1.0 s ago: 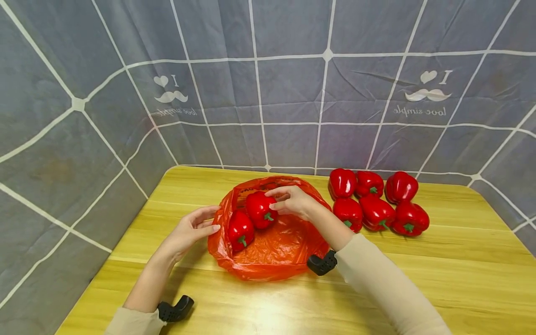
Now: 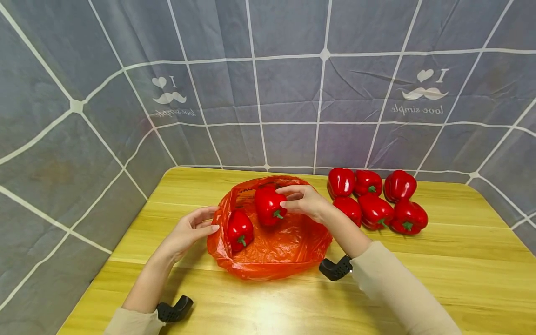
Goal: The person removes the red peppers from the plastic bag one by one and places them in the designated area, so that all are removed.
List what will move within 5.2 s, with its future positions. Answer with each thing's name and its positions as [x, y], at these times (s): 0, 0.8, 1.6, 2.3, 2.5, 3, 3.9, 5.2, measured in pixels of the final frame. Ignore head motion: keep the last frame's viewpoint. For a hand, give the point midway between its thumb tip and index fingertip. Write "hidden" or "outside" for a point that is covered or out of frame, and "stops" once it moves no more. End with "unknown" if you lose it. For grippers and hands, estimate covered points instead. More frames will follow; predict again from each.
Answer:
red bell pepper: [270, 206] [276, 203] [310, 207] [348, 222] [357, 232] [362, 247] [357, 251] [350, 251]
right hand: [276, 198] [286, 198] [321, 202] [361, 222] [370, 232] [374, 245] [368, 247] [345, 206]

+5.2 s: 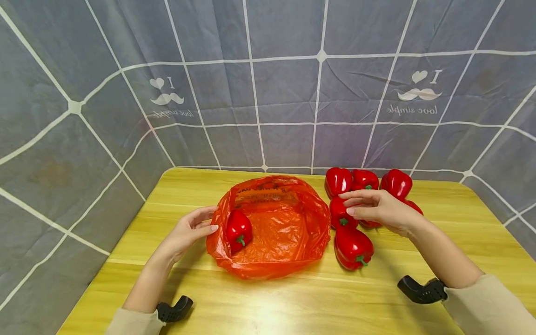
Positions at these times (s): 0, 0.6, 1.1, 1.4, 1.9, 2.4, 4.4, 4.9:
red bell pepper: [239, 229] [239, 229] [239, 229] [239, 229] [239, 229] [240, 230] [253, 228] [253, 227]
right hand: [342, 206] [285, 191] [253, 200] [247, 204] [238, 213] [236, 218] [253, 220] [253, 219]

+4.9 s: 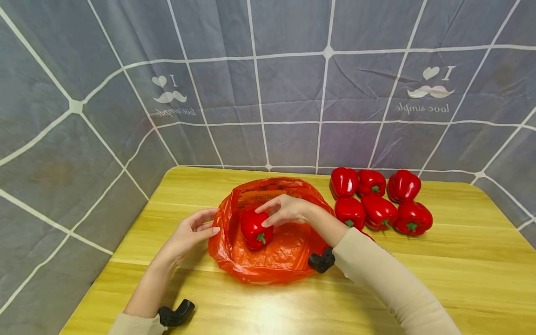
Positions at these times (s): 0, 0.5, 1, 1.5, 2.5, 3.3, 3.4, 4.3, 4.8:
red bell pepper: [256, 228] [257, 220] [261, 216] [271, 216] [296, 219] [329, 218] [334, 218] [394, 228] [407, 243]
right hand: [256, 219] [258, 211] [265, 205] [276, 206] [303, 210] [339, 212] [343, 212] [408, 224] [423, 241]

